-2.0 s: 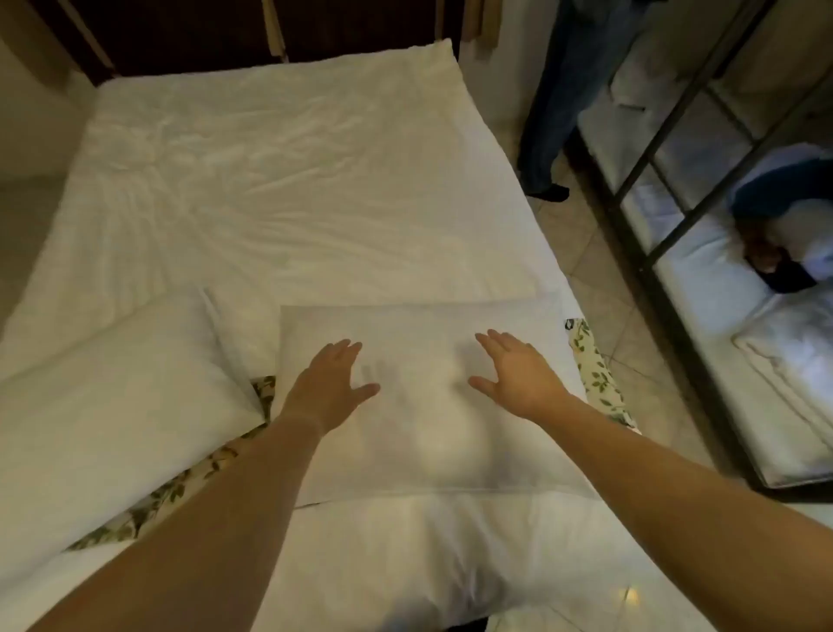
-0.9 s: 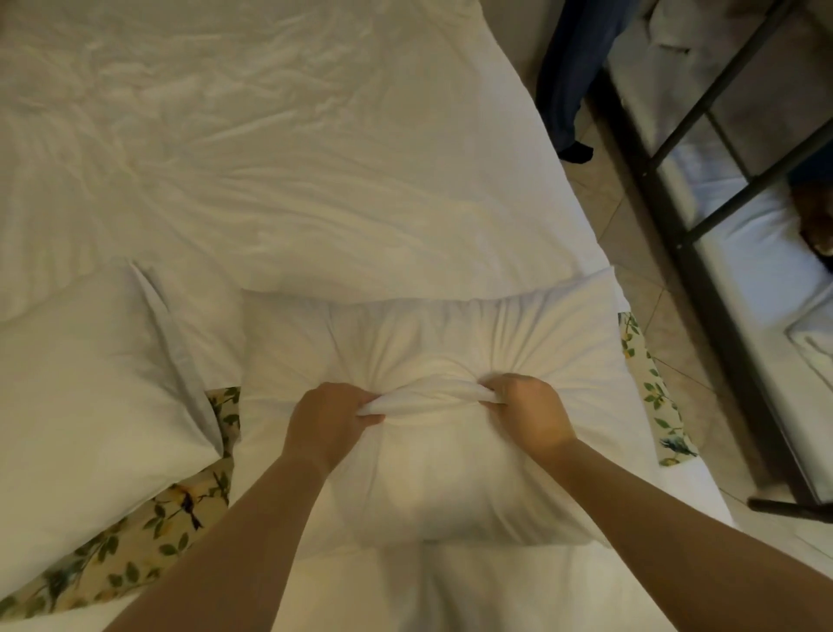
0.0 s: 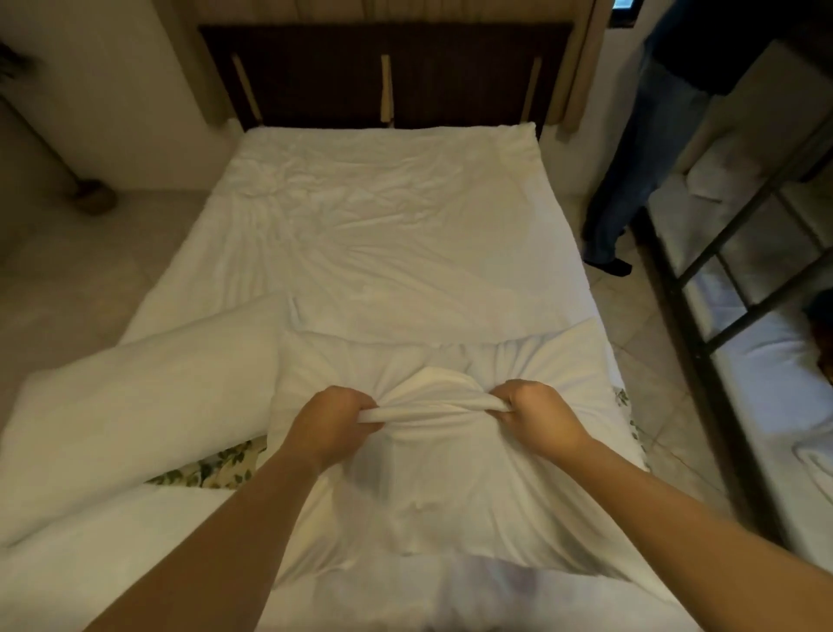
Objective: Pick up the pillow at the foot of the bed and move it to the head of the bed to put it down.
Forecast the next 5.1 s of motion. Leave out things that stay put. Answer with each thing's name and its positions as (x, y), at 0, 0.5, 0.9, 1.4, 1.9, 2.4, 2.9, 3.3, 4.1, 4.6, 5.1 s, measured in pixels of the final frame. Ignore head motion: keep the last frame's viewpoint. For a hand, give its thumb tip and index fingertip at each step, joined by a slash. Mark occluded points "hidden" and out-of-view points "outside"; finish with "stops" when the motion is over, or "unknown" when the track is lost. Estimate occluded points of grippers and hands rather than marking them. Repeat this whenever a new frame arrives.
white pillow: (440, 443) (334, 517) outside outside outside outside outside outside outside (12, 145) (113, 105)
left hand: (380, 419)/(374, 422) (245, 516)/(241, 522) outside outside outside outside outside outside outside outside (101, 73)/(105, 75)
right hand: (489, 408)/(486, 405) (389, 454)/(387, 458) (191, 558)/(171, 574) outside outside outside outside outside outside (26, 130)/(14, 129) (121, 91)/(110, 87)

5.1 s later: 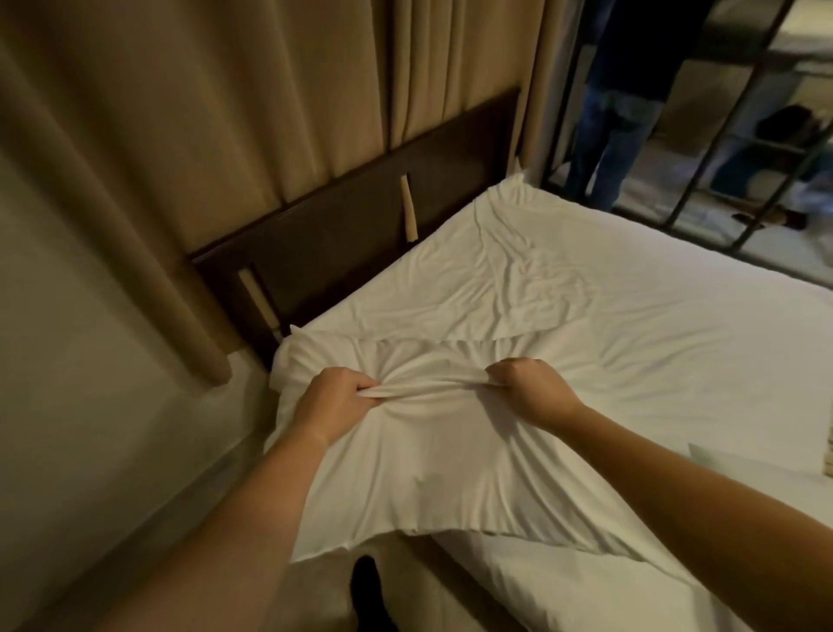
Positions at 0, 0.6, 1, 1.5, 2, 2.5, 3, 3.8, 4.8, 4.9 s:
white pillow: (440, 427) (402, 295) (411, 266) (465, 264) (524, 235) (517, 212) (499, 186) (513, 183) (502, 193) (500, 196)
left hand: (389, 398)/(384, 396) (373, 266)/(371, 266) (382, 235)/(383, 234) (439, 233)/(438, 233) (496, 218)/(495, 217) (498, 183)/(498, 182) (484, 166)/(483, 167) (491, 167)/(486, 172) (489, 195)/(486, 196) (491, 196)/(484, 201)
right hand: (495, 389)/(510, 393) (451, 272)/(449, 276) (460, 242)/(459, 244) (505, 242)/(510, 246) (558, 219)/(566, 220) (552, 189)/(557, 195) (531, 166)/(530, 169) (536, 160)/(534, 162) (511, 169)/(505, 170) (510, 174)/(503, 174)

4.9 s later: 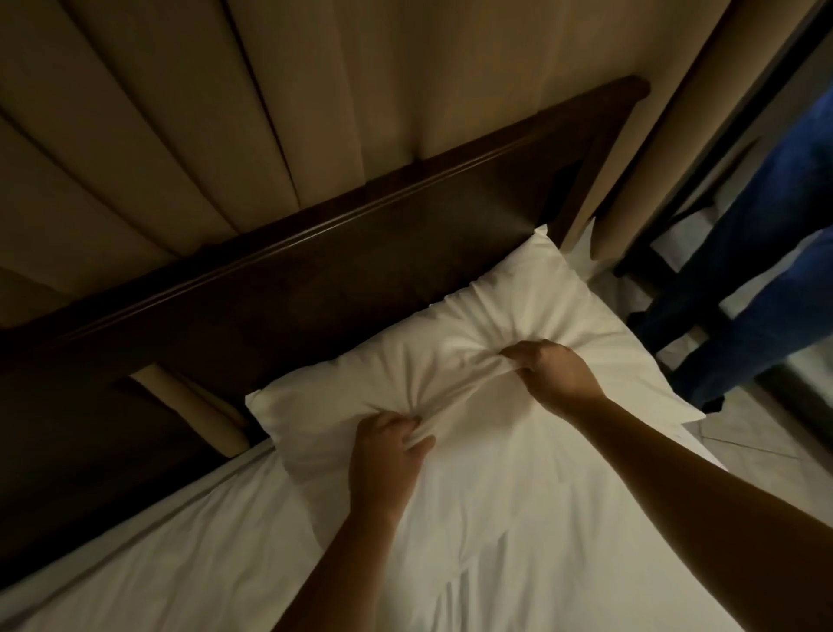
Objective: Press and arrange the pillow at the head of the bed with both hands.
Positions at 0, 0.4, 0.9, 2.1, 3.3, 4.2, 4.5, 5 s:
left hand: (432, 438)/(418, 428) (391, 423)/(368, 383) (406, 401)/(387, 360) (426, 433)/(408, 393) (398, 415)/(374, 376) (379, 448)/(361, 408) (376, 427)/(362, 390) (360, 437)/(350, 399)
right hand: (517, 367)/(499, 355) (488, 354)/(492, 319) (490, 333)/(500, 300) (511, 361)/(522, 331) (508, 327)/(528, 298) (584, 379)/(609, 360) (472, 374)/(484, 339) (494, 365)/(513, 341)

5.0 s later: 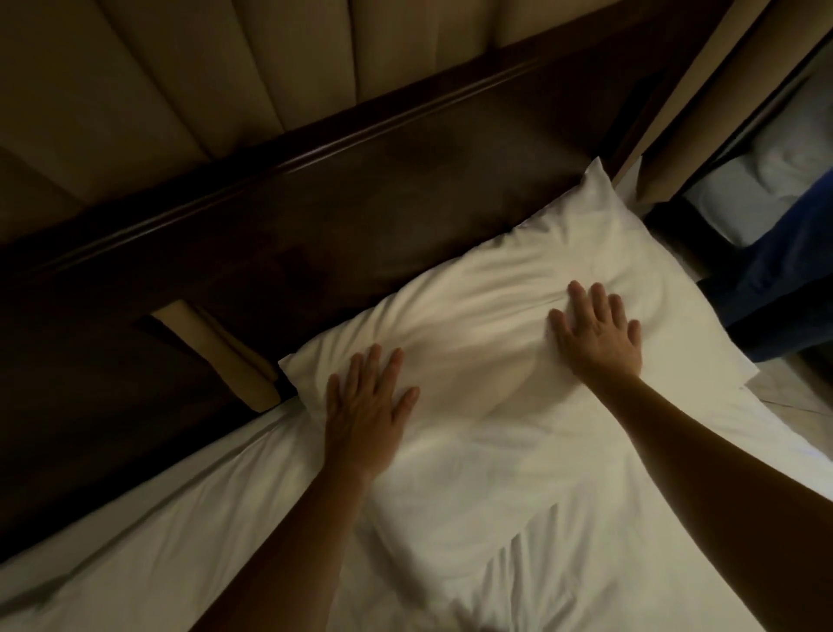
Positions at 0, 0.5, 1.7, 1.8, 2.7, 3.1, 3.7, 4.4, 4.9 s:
left hand: (410, 390)/(395, 349) (366, 392)/(358, 343) outside/(724, 628) outside unknown
right hand: (558, 310)/(576, 285) (526, 337)/(572, 301) outside outside unknown

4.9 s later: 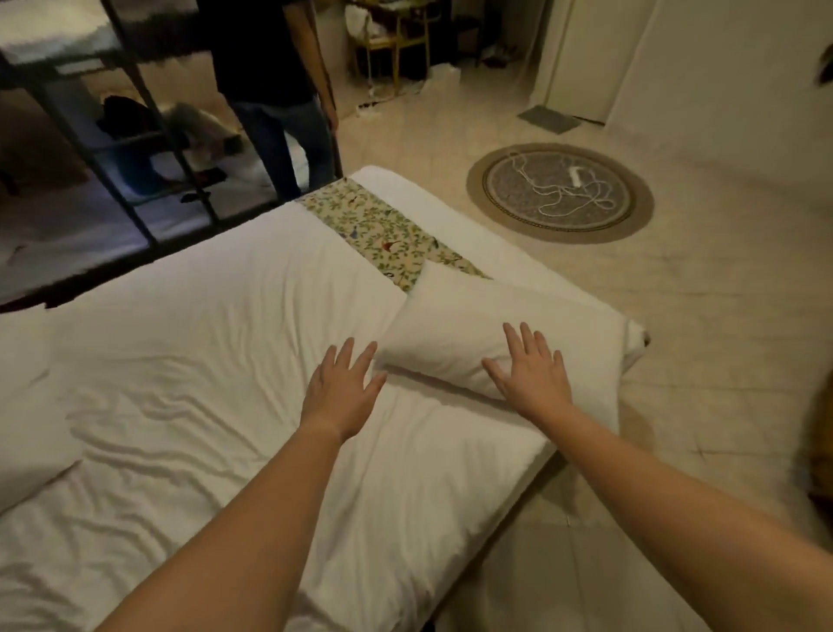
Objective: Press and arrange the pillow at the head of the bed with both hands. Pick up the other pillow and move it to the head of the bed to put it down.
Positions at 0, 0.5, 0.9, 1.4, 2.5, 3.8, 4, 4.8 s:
white pillow: (501, 339) (501, 339) (501, 339) (501, 339) (507, 342) (384, 380) (345, 400) (241, 497)
left hand: (382, 369)/(370, 340) (463, 316)/(456, 291) (494, 302)/(486, 280) (499, 309)/(492, 281) (489, 308)/(487, 313) (331, 365)/(331, 366) (281, 396)/(282, 398) (153, 553)/(156, 552)
right hand: (487, 356)/(510, 323) (557, 334)/(583, 312) (562, 314)/(580, 297) (549, 323)/(562, 301) (547, 334)/(540, 331) (426, 335)/(411, 329) (381, 350)/(367, 344) (242, 421)/(231, 422)

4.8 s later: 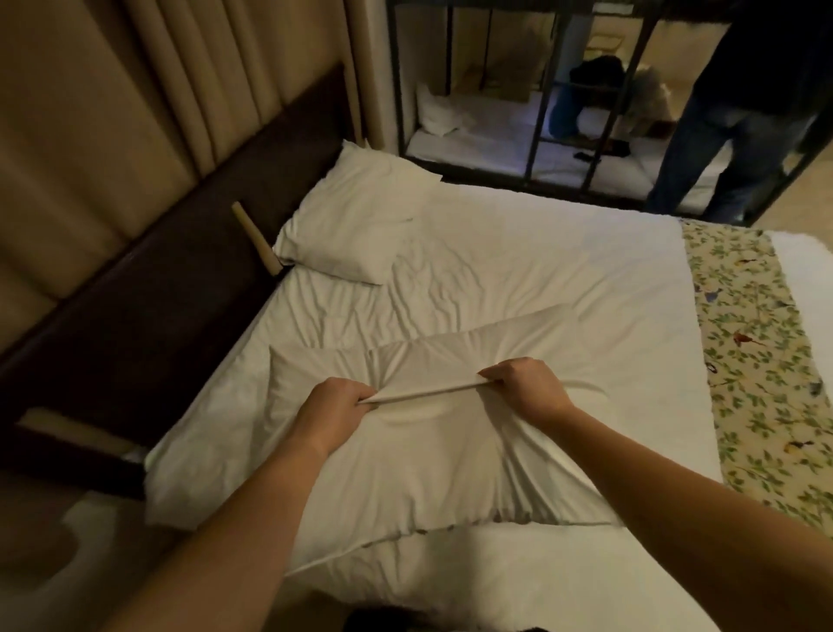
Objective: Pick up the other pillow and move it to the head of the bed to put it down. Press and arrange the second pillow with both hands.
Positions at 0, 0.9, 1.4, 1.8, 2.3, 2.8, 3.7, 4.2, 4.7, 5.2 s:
white pillow: (436, 424) (272, 363) (247, 341) (251, 346) (250, 340) (243, 342) (248, 352) stops
left hand: (376, 402)/(376, 403) (217, 363)/(184, 370) (200, 349)/(178, 362) (199, 354)/(195, 367) (209, 359)/(207, 361) (197, 366)/(194, 359) (199, 385)/(172, 385) (191, 371)/(172, 375) (180, 391)/(155, 398) (212, 391)/(188, 389)
right hand: (488, 382)/(480, 374) (296, 313)/(292, 311) (264, 291)/(262, 289) (266, 297)/(259, 296) (252, 301)/(241, 302) (247, 304)/(234, 304) (241, 309)/(231, 300) (227, 311)/(223, 303) (245, 296)/(246, 285) (244, 329)/(233, 317)

